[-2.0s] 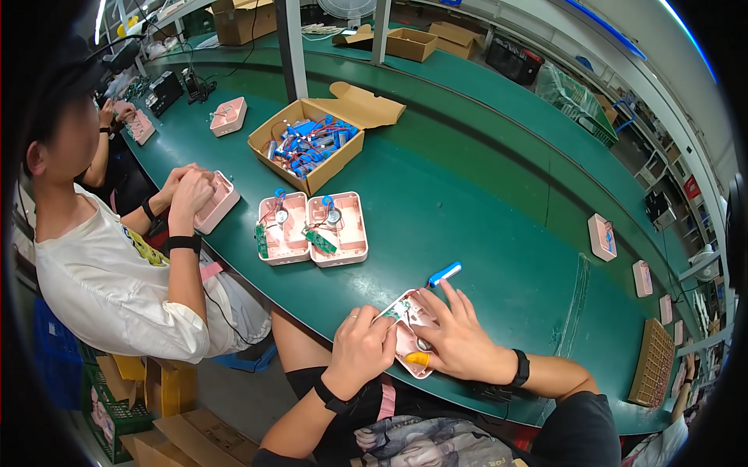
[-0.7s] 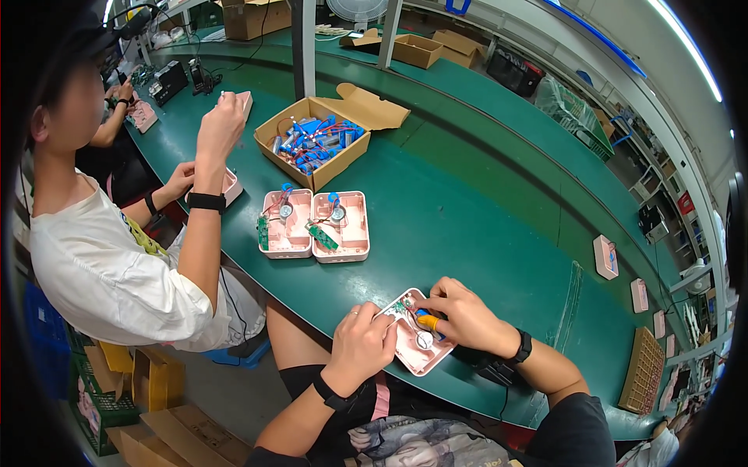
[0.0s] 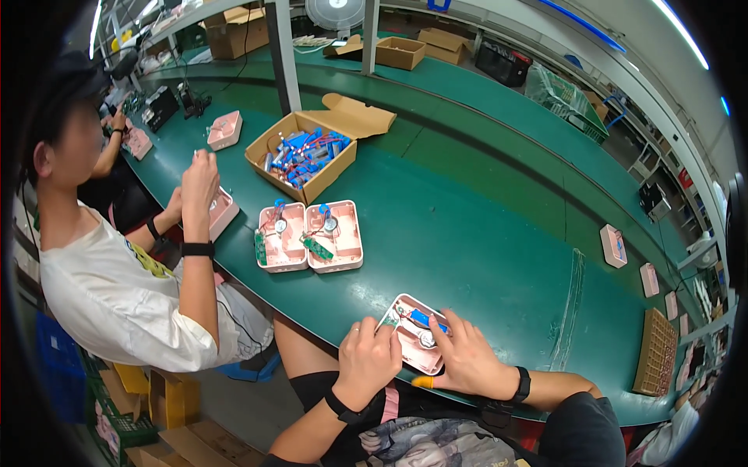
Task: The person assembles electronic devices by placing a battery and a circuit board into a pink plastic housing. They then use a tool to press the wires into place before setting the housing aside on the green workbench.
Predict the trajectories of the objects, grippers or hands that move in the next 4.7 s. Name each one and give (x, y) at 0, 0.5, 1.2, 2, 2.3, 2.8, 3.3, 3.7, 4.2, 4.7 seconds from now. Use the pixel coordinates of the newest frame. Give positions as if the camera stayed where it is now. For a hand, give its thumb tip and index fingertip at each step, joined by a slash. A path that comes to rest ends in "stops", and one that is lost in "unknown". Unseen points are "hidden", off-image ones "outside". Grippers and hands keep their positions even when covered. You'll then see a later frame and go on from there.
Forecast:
pink plastic housing: (415, 334) (515, 194) (558, 221) stops
pink plastic housing: (333, 236) (342, 246) (377, 319) (381, 322) (386, 323) (407, 344) (408, 342) (408, 337) (406, 331) (403, 330)
blue cylindrical battery: (428, 321) (528, 193) (567, 222) stops
blue cylindrical battery: (325, 210) (330, 216) (407, 310) hidden hidden (438, 276) (438, 276) (433, 287) (426, 300) (428, 292)
green circuit board: (317, 248) (324, 255) (363, 298) (379, 299) (390, 287) (381, 318) (383, 313) (389, 313) (380, 313) (377, 316)
left hand: (394, 336)/(388, 330) (364, 292)/(345, 273) (355, 305)/(347, 300) (365, 303)/(363, 297) (361, 326)/(350, 299) (388, 328)/(380, 300) (387, 327)/(384, 318) (387, 328)/(384, 320) (382, 329)/(379, 325) (383, 329)/(377, 328)
right hand: (421, 381)/(433, 321) (509, 212)/(528, 190) (413, 316)/(400, 294) (407, 310)/(393, 298) (417, 302)/(407, 293) (412, 318)/(402, 308) (410, 316)/(401, 309) (426, 302)/(411, 290) (427, 329)/(416, 311) (412, 349)/(406, 329)

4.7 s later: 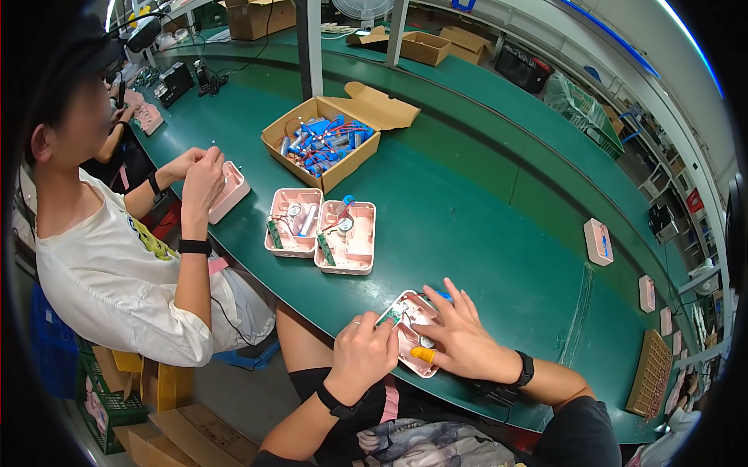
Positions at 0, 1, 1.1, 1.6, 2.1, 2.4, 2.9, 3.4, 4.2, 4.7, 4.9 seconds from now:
pink plastic housing: (416, 333) (426, 333) (426, 333) (424, 335) (425, 335) (425, 335) (419, 336) (417, 329) (544, 200) (556, 218) (556, 218)
pink plastic housing: (346, 237) (346, 237) (346, 237) (346, 237) (346, 237) (346, 237) (346, 237) (346, 237) (395, 289) (398, 298) (400, 299)
blue cylindrical battery: (443, 295) (447, 299) (447, 295) (438, 327) (439, 323) (432, 319) (429, 318) (436, 319) (552, 202) (564, 220) (564, 220)
blue cylindrical battery: (347, 203) (347, 203) (347, 203) (347, 203) (347, 203) (347, 203) (347, 203) (347, 203) (424, 271) (428, 286) (427, 287)
green circuit board: (326, 249) (326, 249) (326, 249) (326, 249) (326, 249) (326, 249) (326, 249) (326, 249) (370, 281) (375, 284) (371, 287)
right hand: (422, 352)/(417, 331) (443, 301)/(436, 286) (442, 299)/(436, 284) (439, 319)/(424, 306) (441, 323)/(424, 309) (440, 324)/(420, 307) (429, 359)/(426, 320) (424, 370)/(433, 314) (542, 210)/(553, 192) (446, 299)/(438, 273) (428, 304)/(421, 279)

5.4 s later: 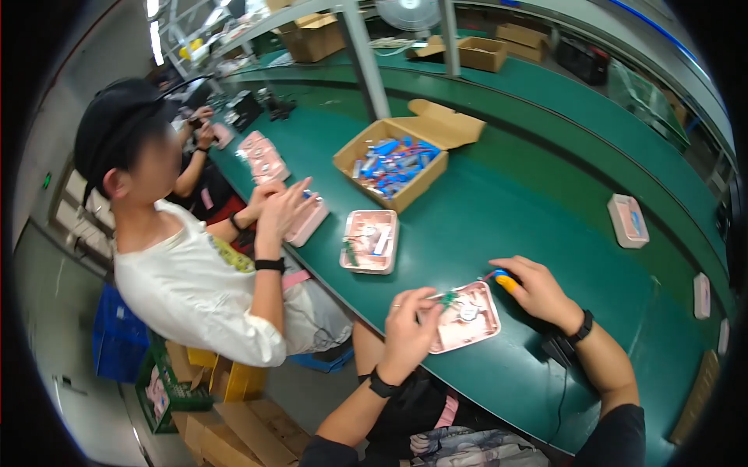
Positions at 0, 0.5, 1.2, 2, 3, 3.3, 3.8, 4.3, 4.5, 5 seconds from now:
pink plastic housing: (464, 318) (456, 328) (456, 328) hidden hidden hidden (444, 328) (443, 337) (449, 341) (450, 346)
green circuit board: (445, 299) (442, 305) hidden hidden hidden hidden (442, 307) (456, 313) (478, 307) (454, 320)
left hand: (438, 309)/(430, 296) (431, 302)/(430, 293) (408, 295)/(408, 289) (409, 290)/(389, 264) (387, 284)/(390, 268) (403, 287)/(411, 277) (439, 330)/(425, 292) (443, 348)/(432, 307) (443, 349)/(440, 312) (453, 333)/(450, 319)
right hand: (502, 287)/(492, 269) (470, 319)/(456, 304) (433, 314)/(429, 303) (414, 292)/(424, 290) (425, 291)/(425, 288) (416, 304)/(418, 292) (464, 320)/(462, 308) (477, 330)/(472, 318) (483, 324)/(484, 312) (483, 335)/(471, 323)

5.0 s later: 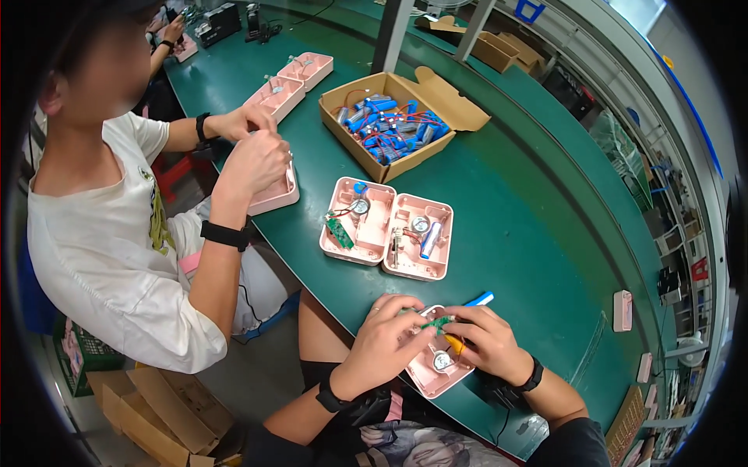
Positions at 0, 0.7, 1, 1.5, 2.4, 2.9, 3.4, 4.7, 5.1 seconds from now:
pink plastic housing: (437, 356) (452, 355) (443, 354) (448, 359) (461, 361) (469, 353) (471, 351) hidden (487, 356)
blue cylindrical battery: (479, 301) (479, 301) (479, 301) (479, 301) (468, 307) (463, 310) (467, 302) (461, 332) (472, 339)
green circuit board: (436, 323) (434, 320) (428, 323) (416, 335) (418, 329) (409, 323) (411, 323) hidden (413, 326)
left hand: (426, 336)/(424, 318) (417, 326)/(416, 313) (402, 347)/(401, 321) (408, 350)/(411, 323) (404, 344)/(408, 337) stops
right hand: (453, 340)/(448, 327) (451, 336)/(445, 323) (451, 334)/(446, 324) (446, 345)/(440, 334) (449, 339)/(442, 328) (474, 328)/(469, 306) (433, 367)/(431, 340) (450, 342)/(439, 322) (471, 355)/(465, 342)

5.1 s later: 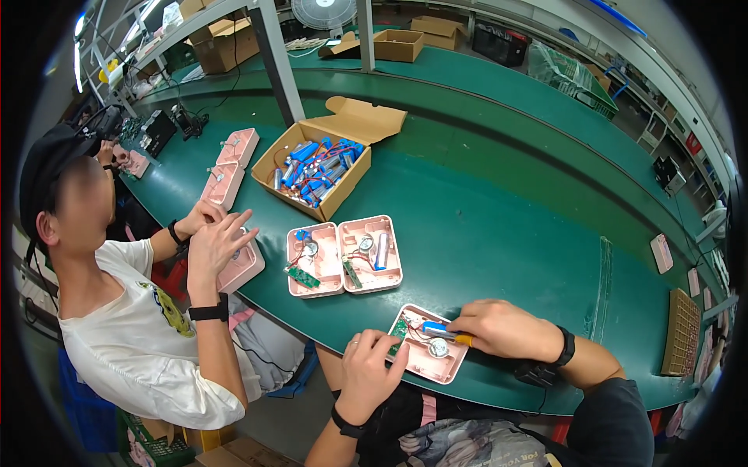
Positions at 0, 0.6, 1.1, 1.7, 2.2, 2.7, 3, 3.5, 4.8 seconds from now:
pink plastic housing: (428, 344) (441, 346) (439, 347) (434, 350) (499, 262) (560, 179) (610, 215) stops
pink plastic housing: (369, 253) (369, 253) (369, 253) (369, 253) (378, 257) (424, 314) (418, 314) (426, 316) (425, 330)
blue cylindrical battery: (438, 329) (443, 327) (444, 327) (446, 332) (513, 261) (569, 179) (583, 192) stops
blue cylindrical battery: (382, 251) (382, 251) (382, 251) (382, 251) (387, 255) (431, 330) (421, 329) (425, 333) (419, 340)
green circuit board: (351, 273) (351, 273) (351, 273) (351, 273) (360, 277) (394, 312) (387, 303) (405, 303) (406, 308)
left hand: (401, 346)/(397, 343) (409, 327)/(402, 324) (407, 324)/(400, 322) (418, 325)/(405, 321) (398, 303)/(383, 289) (404, 327)/(390, 310) (394, 315)/(388, 296) (398, 310)/(396, 297) (402, 310)/(402, 300)
right hand: (464, 340)/(453, 330) (460, 344)/(450, 333) (449, 354)/(446, 337) (440, 380)/(441, 333) (507, 283)/(521, 249) (559, 186)/(574, 174) (472, 291)/(454, 265) (450, 323)/(436, 303) (436, 326)/(419, 318)

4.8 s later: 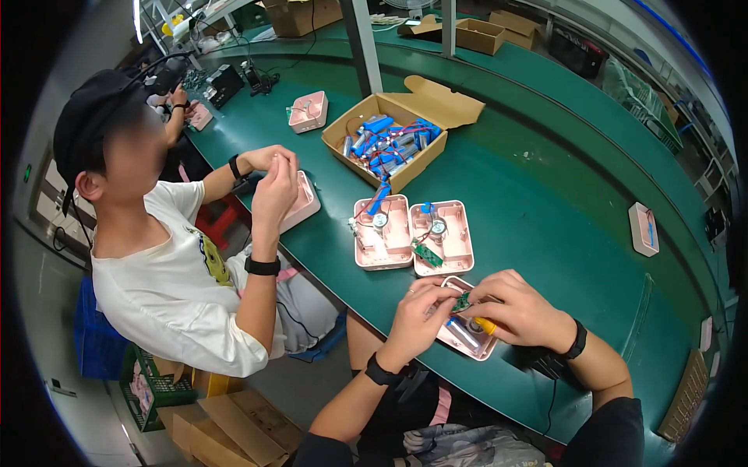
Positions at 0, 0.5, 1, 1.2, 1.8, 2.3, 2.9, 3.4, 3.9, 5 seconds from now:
pink plastic housing: (467, 320) (467, 320) (467, 320) (467, 320) (467, 320) (467, 320) (475, 337) (478, 347) (483, 356) (483, 347)
blue cylindrical battery: (462, 333) (462, 333) (488, 303) (496, 271) (493, 282) (493, 282) (493, 282) (493, 282) (493, 282) (495, 293)
green circuit board: (460, 302) (449, 302) (460, 302) (474, 306) (481, 312) (469, 315) (480, 309) (473, 327) (471, 324) (460, 324)
left hand: (454, 302)/(456, 292) (462, 298)/(464, 287) (465, 302)/(468, 292) (463, 303)/(466, 294) (466, 304)/(465, 297) (453, 310)/(452, 299) (452, 331)/(453, 299) (463, 338)/(466, 308) (465, 341)/(466, 333) (456, 342)/(456, 336)
right hand: (483, 327)/(470, 315) (479, 319)/(482, 312) (502, 301)/(510, 293) (512, 276)/(514, 278) (499, 323)/(492, 308) (486, 333)/(478, 318) (506, 330)/(502, 315) (500, 333)/(496, 320) (495, 337)/(484, 328) (496, 302)/(485, 290)

